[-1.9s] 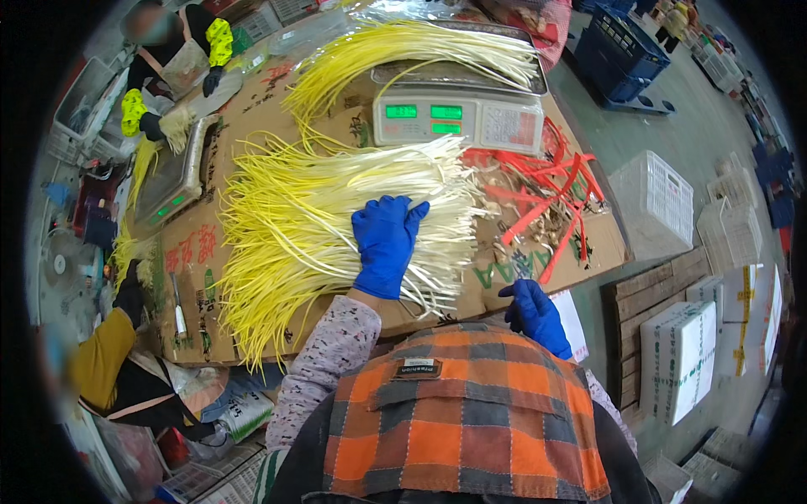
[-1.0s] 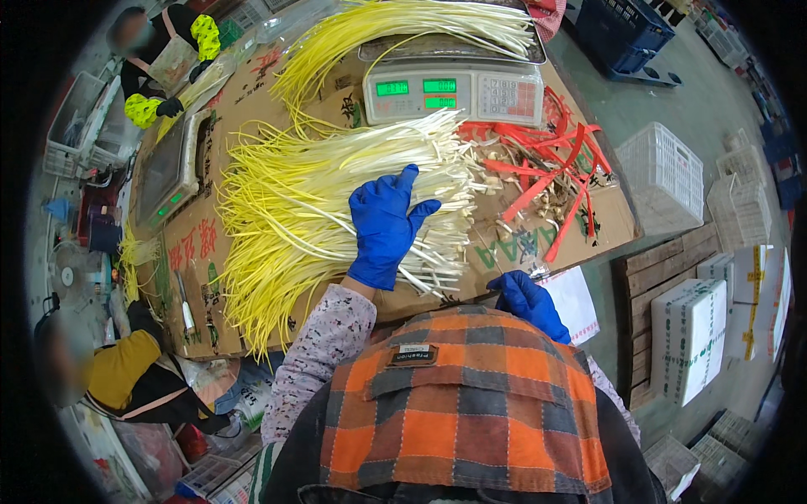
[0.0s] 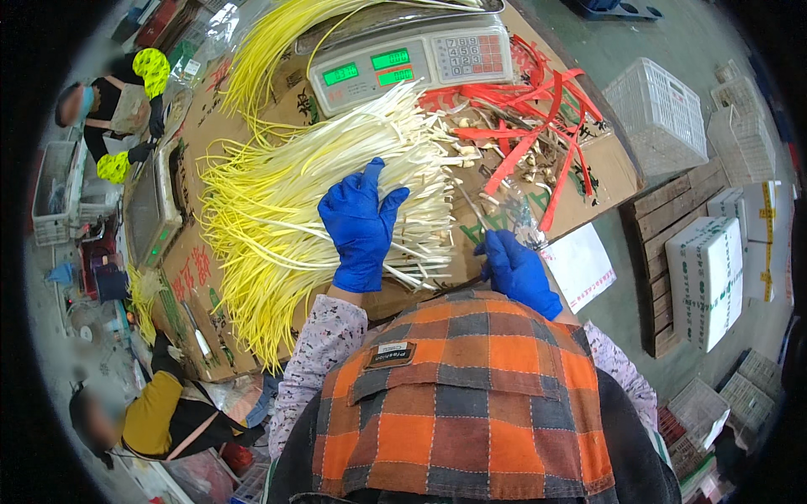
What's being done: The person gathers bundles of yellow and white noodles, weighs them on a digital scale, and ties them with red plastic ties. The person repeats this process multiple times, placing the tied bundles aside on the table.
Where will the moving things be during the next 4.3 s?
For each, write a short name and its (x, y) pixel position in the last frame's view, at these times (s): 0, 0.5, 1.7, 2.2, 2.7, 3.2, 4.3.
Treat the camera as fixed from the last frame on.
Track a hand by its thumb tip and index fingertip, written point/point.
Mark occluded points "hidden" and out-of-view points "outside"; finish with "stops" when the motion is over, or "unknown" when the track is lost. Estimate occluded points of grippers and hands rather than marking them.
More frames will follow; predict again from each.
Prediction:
small knife with white handle: (480, 220) (491, 226) (530, 243) (497, 269) (492, 267) (502, 259) (529, 255)
left hand: (405, 192)/(379, 161) (398, 194)/(378, 164) (391, 222)/(358, 177) (394, 198)/(358, 159) (394, 201)/(359, 162) (394, 205)/(359, 167) (391, 207)/(358, 169)
right hand: (485, 240)/(480, 246) (492, 242)/(487, 248) (533, 263)/(530, 260) (502, 289)/(502, 278) (498, 283)/(501, 276) (516, 278)/(524, 281) (552, 256)/(557, 246)

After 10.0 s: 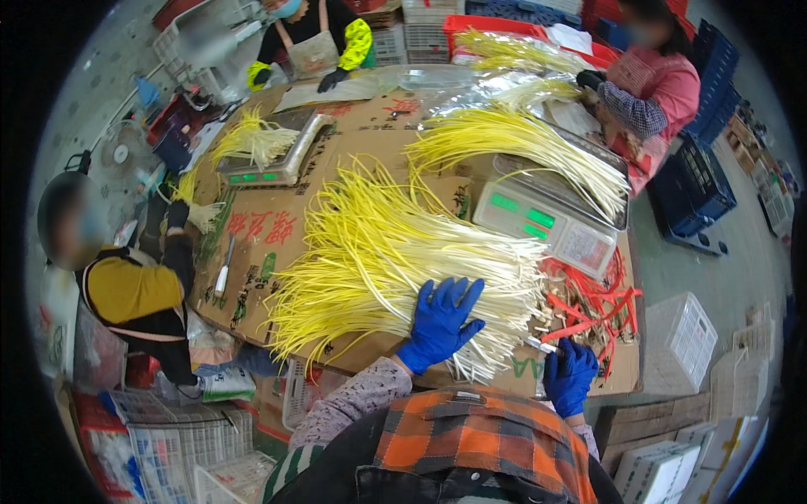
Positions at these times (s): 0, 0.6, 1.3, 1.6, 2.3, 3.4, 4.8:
left hand: (481, 321)/(480, 283) (480, 319)/(479, 283) (481, 320)/(479, 284) (481, 319)/(481, 283) (471, 322)/(469, 284) (470, 322)/(467, 283) (526, 208)/(532, 190)

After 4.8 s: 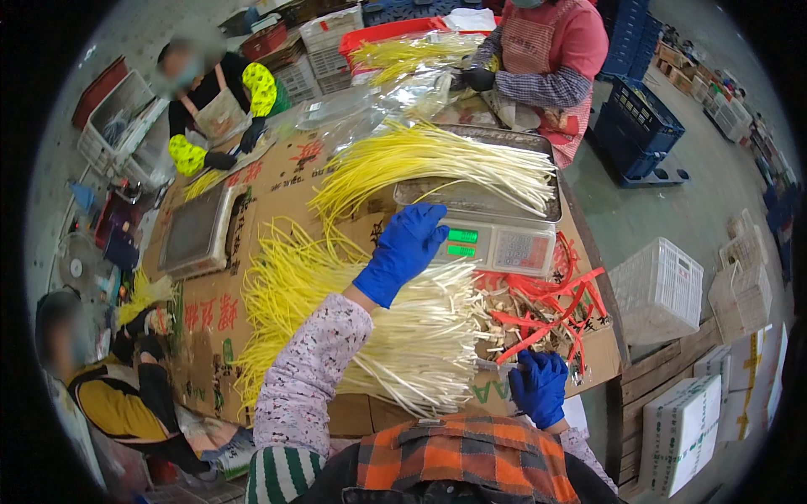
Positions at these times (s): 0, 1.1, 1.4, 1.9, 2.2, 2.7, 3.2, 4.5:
bundle of yellow and white stalks: (435, 156) (435, 156) (444, 157) (450, 158) stops
left hand: (443, 231)/(444, 210) (458, 197)/(467, 177) (469, 179)/(479, 169) (473, 172)/(477, 166) (470, 174)/(472, 168) (470, 172)/(476, 165) (470, 180)/(475, 174) (401, 240)/(408, 209)
right hand: (514, 374)/(522, 355) (513, 379)/(523, 360) (534, 368)/(534, 346) (518, 197)/(530, 186) (511, 184)/(519, 195) (573, 227)/(560, 234) (525, 183)/(531, 181) (563, 281)/(564, 276)

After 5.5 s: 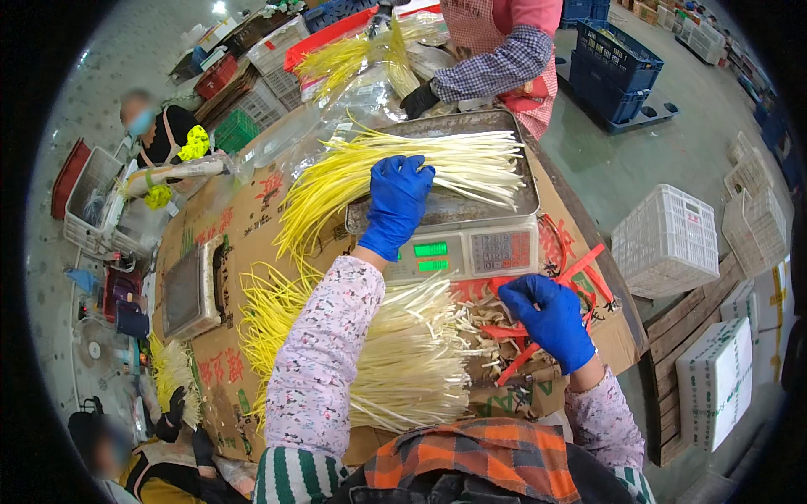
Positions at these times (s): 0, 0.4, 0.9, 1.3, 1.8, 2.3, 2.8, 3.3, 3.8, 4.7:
left hand: (426, 180)/(432, 169) (424, 185)/(424, 182) (417, 186)/(415, 180) (423, 184)/(421, 179) (402, 242)/(391, 226) (327, 367)/(308, 351) (394, 423)/(389, 374) (399, 405)/(392, 369) (402, 405)/(399, 362) (395, 395)/(384, 361)
right hand: (506, 298)/(509, 288) (460, 190)/(460, 176) (489, 148)/(498, 150) (669, 182)/(667, 168) (576, 263)/(573, 255) (557, 333)/(558, 323) (555, 368)/(555, 355) (546, 378)/(546, 367) (532, 384)/(534, 373) (515, 389)/(519, 378)

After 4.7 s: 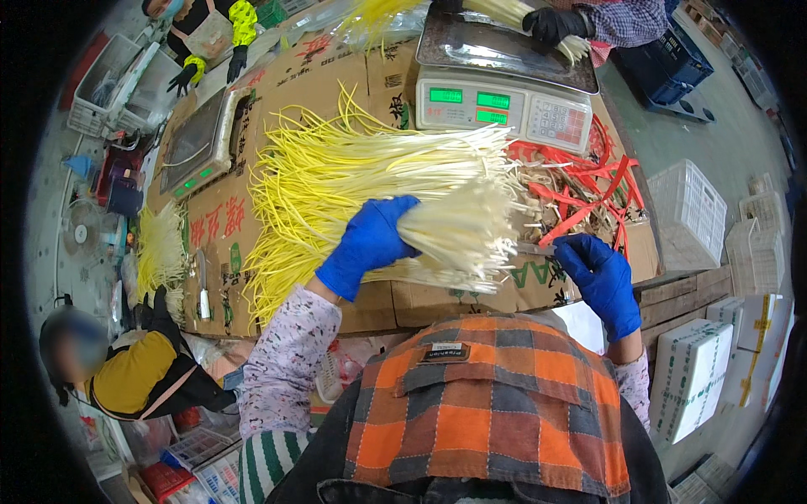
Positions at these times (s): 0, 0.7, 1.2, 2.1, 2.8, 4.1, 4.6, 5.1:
handful of yellow and white stalks: (406, 227) (387, 175) (411, 226) (398, 180) (390, 183) (391, 175) stops
left hand: (422, 248)/(417, 208) (404, 213)/(397, 166) (435, 245)/(431, 215) (405, 218)/(404, 170) (392, 203)/(391, 174) (404, 209)/(394, 170) (401, 203)/(384, 164) (404, 202)/(386, 163)
right hand: (560, 252)/(562, 245) (486, 248)/(484, 241) (494, 265)/(498, 256) (425, 219)/(421, 211) (437, 220)/(441, 208) (420, 208)/(439, 195) (472, 200)/(467, 214) (437, 219)/(441, 202)

